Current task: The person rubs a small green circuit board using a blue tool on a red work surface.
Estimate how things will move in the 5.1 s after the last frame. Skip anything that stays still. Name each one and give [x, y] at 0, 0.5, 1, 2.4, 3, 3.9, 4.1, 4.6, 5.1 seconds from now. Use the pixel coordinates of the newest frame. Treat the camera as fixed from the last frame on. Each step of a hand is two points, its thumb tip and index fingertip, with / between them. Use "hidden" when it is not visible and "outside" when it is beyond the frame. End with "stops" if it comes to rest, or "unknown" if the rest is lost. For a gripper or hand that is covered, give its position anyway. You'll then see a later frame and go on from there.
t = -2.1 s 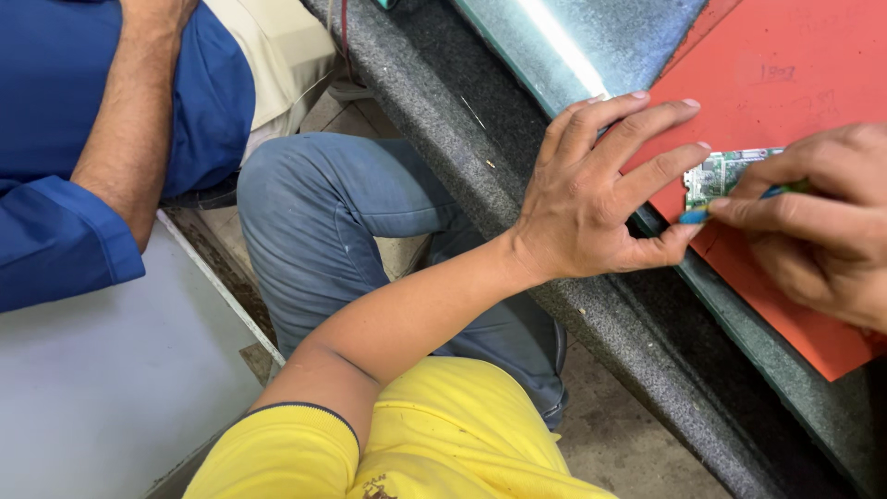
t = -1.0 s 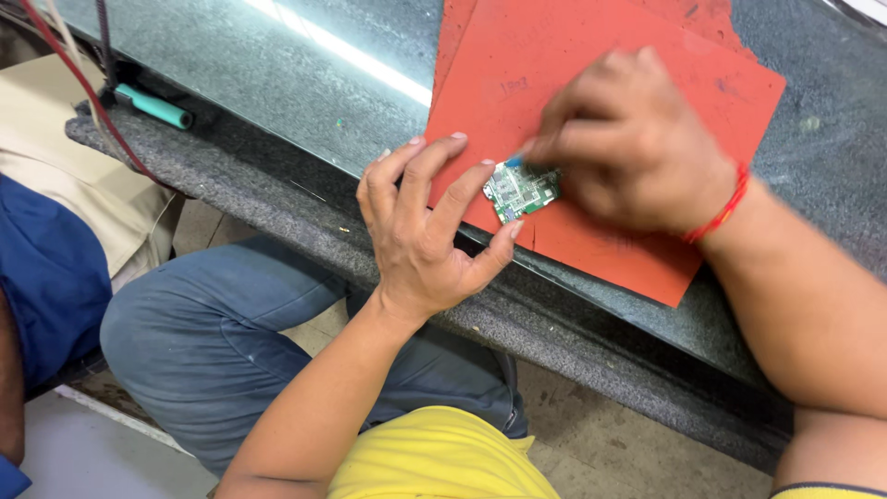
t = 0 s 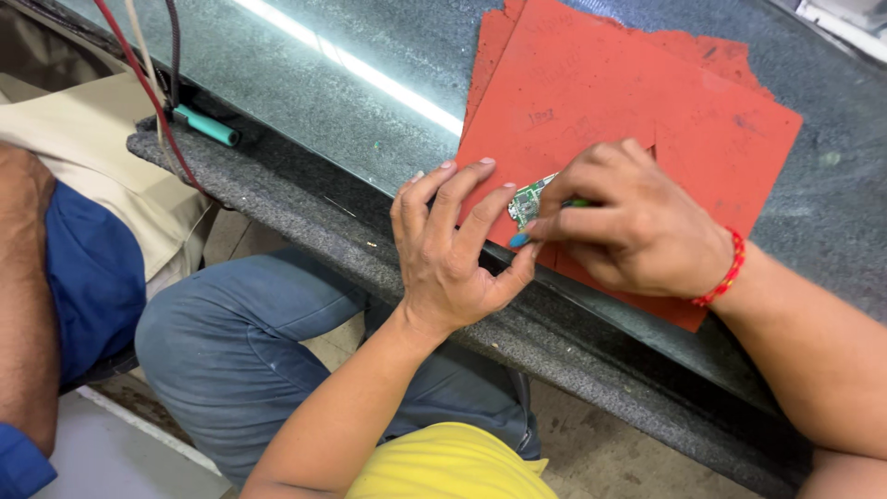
small blue-headed brush: [521, 240] [532, 238] [516, 219] [573, 192] [555, 178] [574, 203] [598, 165] [538, 244] [557, 179]
small green circuit board: [535, 202] [538, 206] [533, 219] [545, 207] [544, 210] [564, 197] [578, 199] [555, 204] [554, 212]
right hand: [577, 223]/[546, 223] [597, 225]/[555, 220] [585, 215]/[545, 207] [621, 196]/[597, 192] [606, 193]/[574, 179] [600, 195]/[577, 195] [601, 182]/[573, 172] [620, 236]/[576, 227] [590, 192]/[574, 177]

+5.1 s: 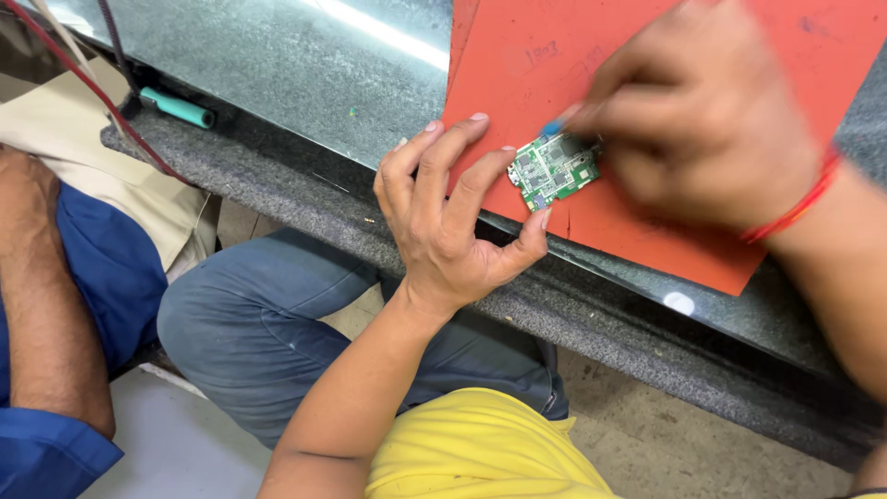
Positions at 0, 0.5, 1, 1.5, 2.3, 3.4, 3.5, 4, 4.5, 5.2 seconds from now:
small blue-headed brush: [553, 129] [544, 144] [548, 138] [555, 123] [531, 113] [515, 180] [529, 120] [515, 143] [550, 88] [554, 123]
small green circuit board: [556, 165] [550, 167] [550, 163] [552, 148] [552, 148] [546, 142] [551, 149] [548, 147] [559, 126] [554, 132]
left hand: [541, 206]/[503, 153] [539, 206]/[498, 155] [536, 207]/[495, 155] [386, 297]/[375, 261] [240, 191]/[259, 179] [542, 183]/[500, 130] [545, 180]/[500, 134] [545, 186]/[499, 126] [547, 186]/[497, 118] [540, 190]/[492, 136]
right hand: [593, 140]/[572, 125] [612, 166]/[559, 154] [602, 165]/[556, 161] [603, 124]/[578, 120] [588, 97]/[550, 106] [587, 157]/[550, 155] [580, 124]/[545, 125] [582, 128]/[546, 130] [598, 74]/[578, 71] [594, 107]/[572, 101]

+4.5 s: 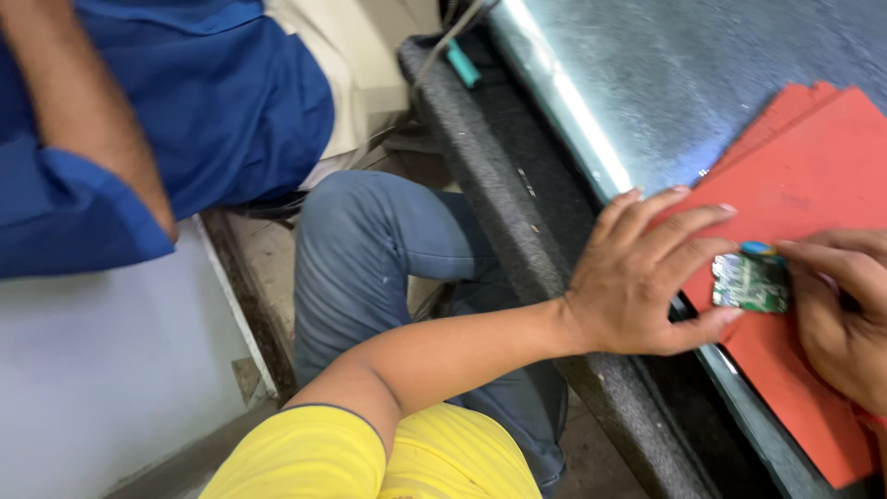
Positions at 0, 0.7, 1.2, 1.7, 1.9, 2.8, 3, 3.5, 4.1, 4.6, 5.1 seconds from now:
small blue-headed brush: [755, 249] [736, 275] [759, 276] [756, 268] [755, 252] [760, 286] [737, 320] [775, 281] [727, 284] [746, 269] [746, 270]
small green circuit board: [751, 281] [744, 283] [751, 283] [727, 289] [728, 289] [726, 291] [723, 288] [722, 294] [739, 284] stops
left hand: [733, 319]/[728, 244] [725, 317]/[714, 253] [725, 309]/[720, 244] [725, 309]/[725, 250] [722, 311]/[722, 250] [712, 315]/[725, 253] [716, 314]/[726, 252] [710, 316]/[717, 254] [722, 313]/[732, 248] stops
right hand: [808, 266]/[793, 254] [780, 286]/[768, 270] [798, 298]/[777, 284] [798, 295]/[772, 280] [778, 293]/[755, 265] [804, 319]/[781, 308] [817, 328]/[790, 319] [813, 301]/[799, 294] [783, 313]/[758, 293] [787, 295]/[774, 276] [789, 295]/[773, 276]

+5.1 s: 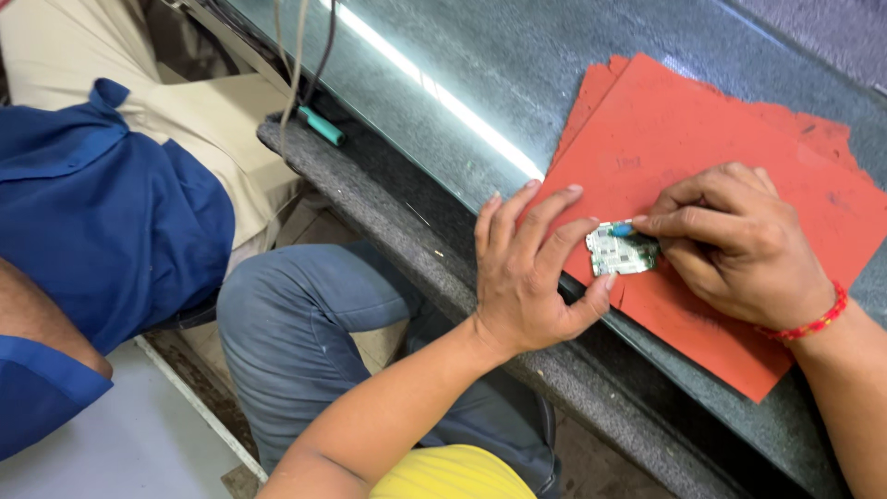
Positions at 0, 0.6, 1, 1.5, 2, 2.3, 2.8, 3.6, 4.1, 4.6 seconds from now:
small blue-headed brush: [622, 230] [621, 235] [618, 249] [617, 251] [669, 202] [605, 253] [634, 216] [596, 265] [595, 276] [601, 252]
small green circuit board: [624, 248] [626, 247] [625, 248] [626, 249] [632, 244] [614, 244] stops
left hand: [608, 277]/[590, 218] [611, 277]/[595, 219] [608, 278]/[592, 221] [610, 280]/[593, 220] [609, 276]/[593, 219] [605, 277]/[584, 218] [606, 278]/[574, 225] [605, 280]/[573, 230] stops
right hand: [664, 241]/[642, 229] [664, 248]/[640, 239] [664, 255]/[638, 248] [661, 257]/[634, 249] [713, 214]/[700, 209] [655, 259]/[621, 244] [662, 243]/[637, 231] [639, 275]/[617, 261] [630, 287]/[609, 271] [644, 258]/[617, 250]

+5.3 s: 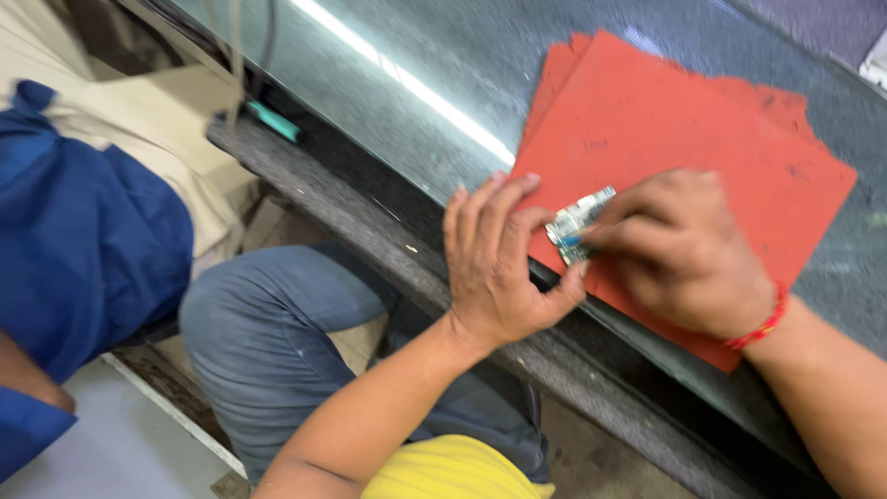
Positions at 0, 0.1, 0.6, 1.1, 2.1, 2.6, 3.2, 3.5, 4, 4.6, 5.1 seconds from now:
small blue-headed brush: [571, 241] [566, 250] [573, 220] [561, 249] [570, 252] [601, 255] [605, 247] [581, 237] [577, 222] [561, 247] [564, 230]
right hand: [613, 258]/[589, 241] [625, 252]/[598, 236] [616, 234]/[590, 218] [611, 256]/[593, 237] [647, 243]/[605, 239] [675, 235]/[644, 238] [658, 247]/[630, 243] [640, 241]/[608, 236] [625, 238]/[593, 229] [632, 237]/[593, 234] [618, 234]/[585, 229]

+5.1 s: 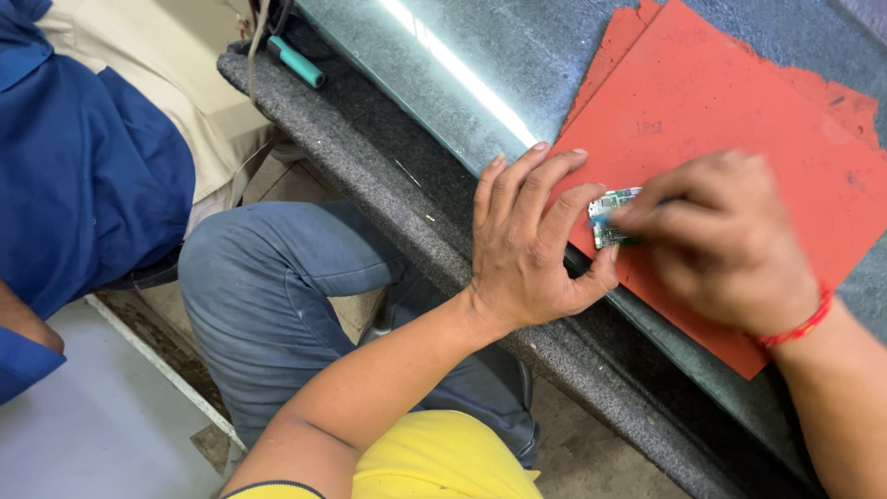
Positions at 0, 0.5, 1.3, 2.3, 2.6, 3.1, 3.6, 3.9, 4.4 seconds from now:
small blue-headed brush: [603, 223] [587, 236] [605, 212] [627, 204] [615, 223] [609, 220] [614, 226] [714, 168] [594, 237]
small green circuit board: [622, 218] [616, 219] [626, 219] [658, 233] [658, 233] [658, 233] [637, 236] [641, 229] [633, 216]
left hand: [611, 248]/[595, 184] [613, 252]/[597, 183] [615, 250]/[596, 186] [546, 430]/[570, 312] [208, 189]/[386, 45] [598, 278]/[608, 142] [628, 266]/[613, 203] [618, 257]/[602, 195] [624, 257]/[596, 204]
right hand: [661, 234]/[628, 224] [654, 243]/[624, 234] [653, 217]/[626, 206] [688, 223]/[655, 215] [671, 240]/[642, 231] [657, 239]/[633, 222] [665, 231]/[646, 219] [760, 198]/[745, 181] [660, 240]/[634, 222]

